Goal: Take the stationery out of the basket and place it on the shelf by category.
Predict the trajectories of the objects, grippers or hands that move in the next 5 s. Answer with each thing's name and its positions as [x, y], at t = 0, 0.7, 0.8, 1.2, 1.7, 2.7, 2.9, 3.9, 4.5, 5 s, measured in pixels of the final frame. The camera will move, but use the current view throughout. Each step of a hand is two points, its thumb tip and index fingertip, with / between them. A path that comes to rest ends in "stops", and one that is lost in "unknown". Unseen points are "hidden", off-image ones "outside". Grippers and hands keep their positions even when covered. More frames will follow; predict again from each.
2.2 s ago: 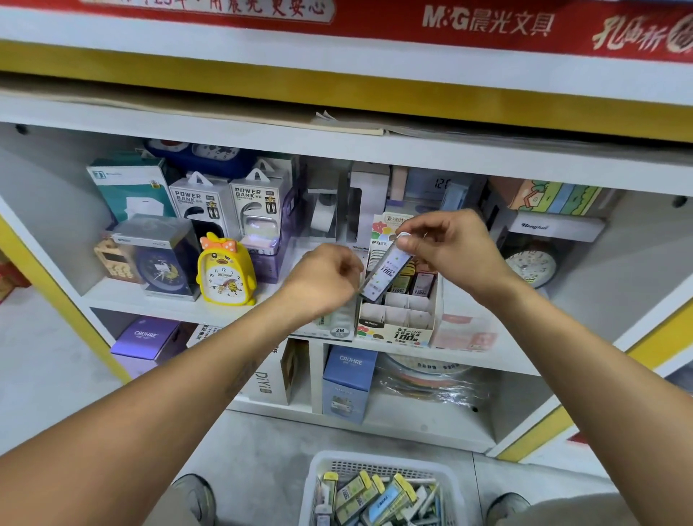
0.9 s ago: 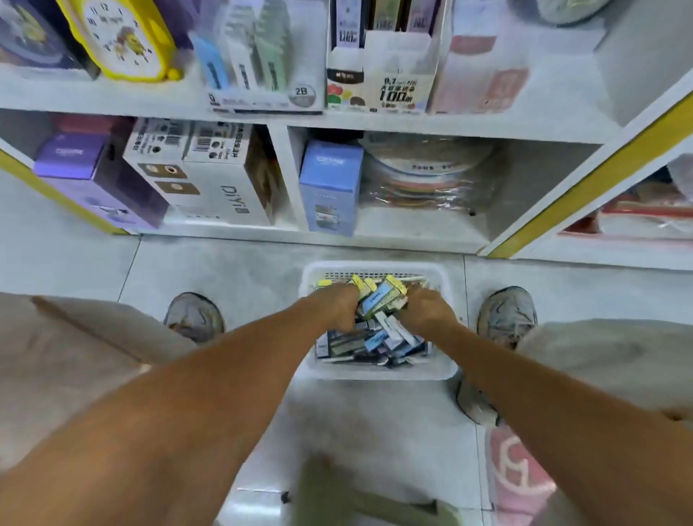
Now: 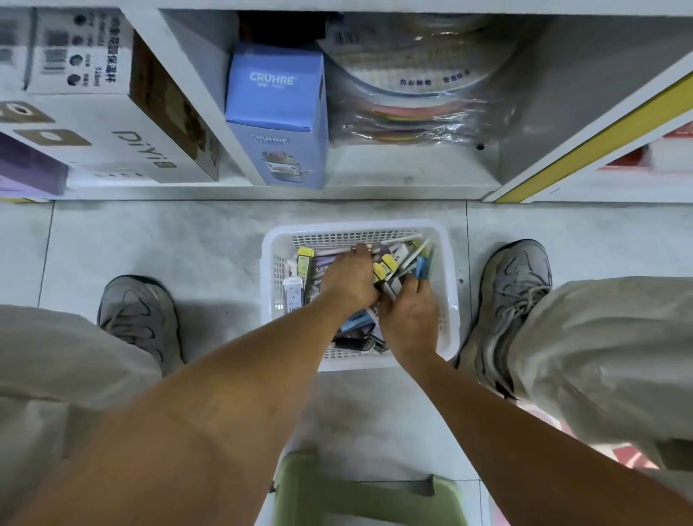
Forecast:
yellow-capped pencil lead case: hidden hidden hidden [371, 264] [458, 178] hidden hidden outside hidden hidden
yellow-capped pencil lead case: hidden hidden hidden hidden [354, 223] hidden hidden hidden outside hidden
yellow-capped pencil lead case: hidden [299, 316] [295, 317] [285, 327] [232, 308] outside outside outside outside outside
light blue pencil lead case: hidden hidden [311, 312] [304, 322] [250, 308] hidden hidden hidden hidden hidden
left hand: [372, 295]/[361, 256] [337, 292]/[337, 265] [335, 298]/[333, 266] [332, 307]/[331, 275] [301, 286]/[296, 217] unknown
right hand: [385, 298]/[405, 285] [397, 300]/[405, 280] [405, 306]/[409, 281] [388, 259]/[393, 248] [491, 155]/[490, 134] unknown

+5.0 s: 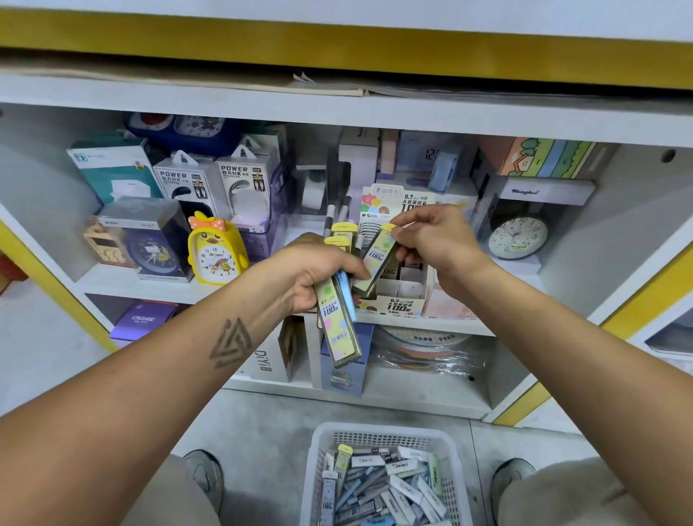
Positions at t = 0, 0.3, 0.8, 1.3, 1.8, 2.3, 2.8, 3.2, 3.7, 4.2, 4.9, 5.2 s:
yellow-capped pencil lead case: [375, 258] [394, 238] [391, 262] hidden hidden hidden hidden hidden hidden hidden hidden hidden
yellow-capped pencil lead case: [337, 319] [333, 317] [336, 328] [351, 295] [357, 286] [408, 242] [397, 248] [390, 260] hidden hidden [385, 260] [385, 260]
light blue pencil lead case: [345, 295] [339, 295] [347, 306] [342, 261] [342, 272] [343, 283] [348, 287] [350, 286] [356, 279] [334, 261] [269, 259] [265, 268]
yellow-capped pencil lead case: hidden hidden hidden hidden [316, 272] [321, 275] [329, 278] [329, 276] [319, 267] [268, 264] [215, 275] [207, 279]
left hand: [363, 284]/[357, 275] [352, 283]/[351, 280] [362, 291]/[357, 281] [348, 249]/[328, 234] [340, 249]/[322, 239] [347, 259]/[326, 245] [355, 265]/[333, 248] [355, 261]/[331, 243] [344, 251]/[327, 240] [289, 250]/[275, 236] [241, 265]/[234, 250] [233, 271]/[228, 256]
right hand: [400, 231]/[396, 227] [421, 212]/[416, 204] [404, 243]/[393, 241] [341, 281]/[356, 278] [371, 306]/[354, 268] [410, 229]/[409, 206] [397, 228]/[398, 220] [397, 235]/[388, 234] [367, 300]/[353, 276] [356, 264]/[343, 252] [281, 251]/[282, 243] [275, 260]/[275, 255]

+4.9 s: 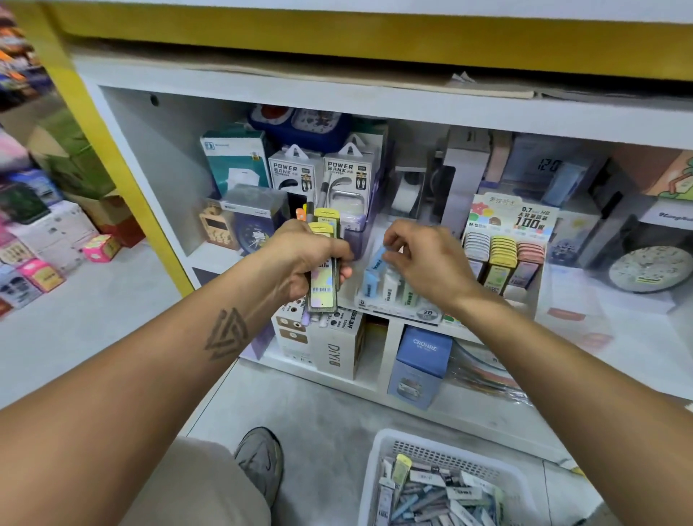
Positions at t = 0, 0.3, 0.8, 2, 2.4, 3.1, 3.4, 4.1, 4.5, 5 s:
light blue pencil lead case: [378, 260] [371, 268] [371, 276] hidden [386, 274] stops
slim grey mechanical pencil: hidden hidden hidden [654, 242] [621, 253] [598, 244] stops
slim pale pink mechanical pencil: hidden hidden hidden hidden hidden hidden [538, 296] [577, 249] [590, 250] [571, 252]
yellow-capped pencil lead case: [323, 269] [315, 272] [319, 274] [489, 302] [498, 306] [497, 311] [506, 324] [492, 313] stops
left hand: [349, 262]/[343, 246] [340, 267]/[336, 252] [344, 268]/[338, 252] [538, 307]/[536, 299] [541, 310]/[545, 299] [542, 318]/[557, 310] [561, 338]/[565, 323] [531, 318]/[548, 317] [530, 318]/[540, 314] [534, 315]/[547, 309]
right hand: [384, 253]/[386, 245] [376, 261]/[376, 256] [391, 265]/[368, 264] [646, 218]/[641, 208] [604, 234]/[605, 229] [588, 243]/[574, 213] [534, 247]/[527, 253] [646, 207]/[653, 202] [627, 219]/[625, 213] [593, 238]/[594, 239]

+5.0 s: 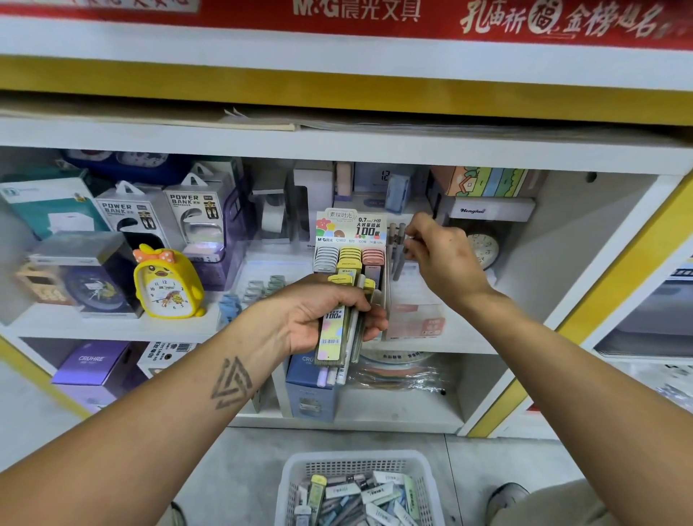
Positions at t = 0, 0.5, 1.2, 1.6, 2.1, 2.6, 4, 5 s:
slim grey mechanical pencil: [346, 342] [355, 331] [370, 315] [433, 238] [413, 254] [408, 247] [396, 254] [404, 260]
yellow-capped pencil lead case: [334, 322] [335, 317] [345, 312] [341, 313] [338, 315] [336, 314] [332, 315] [330, 320]
left hand: [368, 316]/[378, 308] [377, 311]/[384, 298] [387, 300]/[400, 289] [372, 308]/[387, 295] [369, 310]/[382, 298] [368, 310]/[383, 295] [367, 311]/[381, 298] [363, 316]/[380, 303]
right hand: [412, 237]/[413, 238] [361, 256]/[368, 266] [381, 265]/[378, 259] [457, 201]/[456, 198] [428, 233]/[426, 233] [434, 235]/[418, 217] [410, 227]/[408, 232] [420, 225]/[415, 228]

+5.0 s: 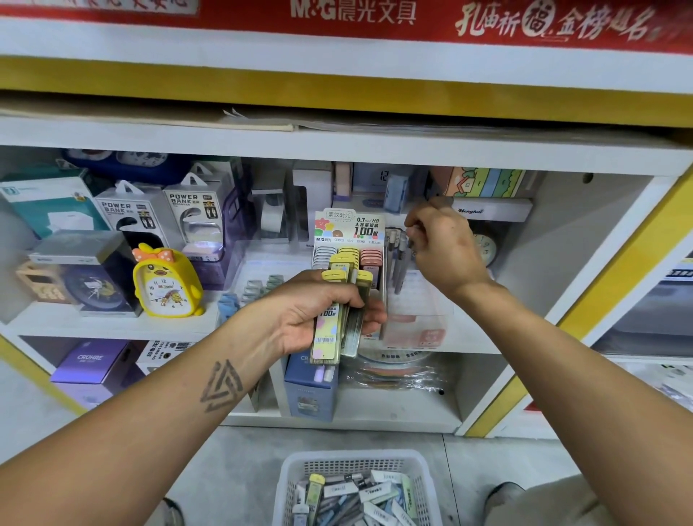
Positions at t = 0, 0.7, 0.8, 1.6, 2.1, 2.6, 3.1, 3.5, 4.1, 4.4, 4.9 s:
yellow-capped pencil lead case: [356, 311] [358, 311] [361, 309] [356, 278] [354, 279] [344, 292] hidden hidden hidden hidden hidden
yellow-capped pencil lead case: [328, 319] [330, 318] [332, 316] [270, 288] [279, 307] [317, 307] [347, 290] [353, 283] hidden hidden hidden
yellow-capped pencil lead case: hidden hidden hidden hidden hidden [299, 265] [322, 281] [307, 285] [345, 284] [355, 273] hidden
slim purple mechanical pencil: hidden hidden hidden [281, 335] [277, 357] [304, 341] [322, 340] [296, 327] [314, 316] [291, 316] [308, 313]
slim white mechanical pencil: hidden hidden hidden [290, 335] [287, 358] [314, 345] [331, 341] [308, 332] [331, 331] [310, 315] [327, 310]
left hand: [361, 315]/[377, 302] [363, 313]/[379, 299] [365, 312]/[380, 297] [295, 276]/[292, 266] [314, 281]/[312, 283] [321, 292]/[335, 279] [331, 283]/[348, 274] [314, 285]/[321, 285] [333, 283]/[341, 282] [310, 284]/[315, 279] [328, 280]/[335, 274]
right hand: [418, 225]/[413, 228] [401, 244]/[407, 248] [397, 235]/[402, 243] [375, 248]/[372, 253] [353, 263]/[354, 260] [346, 254]/[341, 259] [353, 259]/[353, 256] [359, 260]/[358, 254] [343, 257]/[345, 252] [363, 246]/[359, 242] [337, 260]/[332, 259]

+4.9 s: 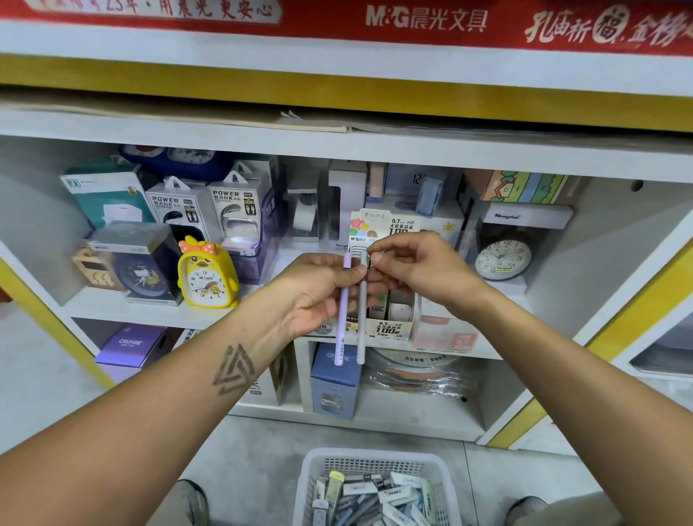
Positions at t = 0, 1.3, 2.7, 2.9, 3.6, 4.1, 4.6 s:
slim purple mechanical pencil: [343, 309] [464, 253] hidden hidden [446, 256] [446, 256] hidden
slim white mechanical pencil: [363, 308] [392, 311] [411, 304] [423, 303] [456, 264] [457, 255] [442, 264]
left hand: [365, 278]/[371, 273] [402, 280]/[400, 268] [420, 272]/[416, 261] [433, 264]/[425, 251] [426, 308]/[425, 284] stops
right hand: [374, 259]/[369, 258] [477, 226]/[470, 224] [442, 243]/[435, 242] [434, 243]/[430, 249] [474, 234]/[468, 244] [465, 224]/[458, 234] [454, 248]/[452, 240]

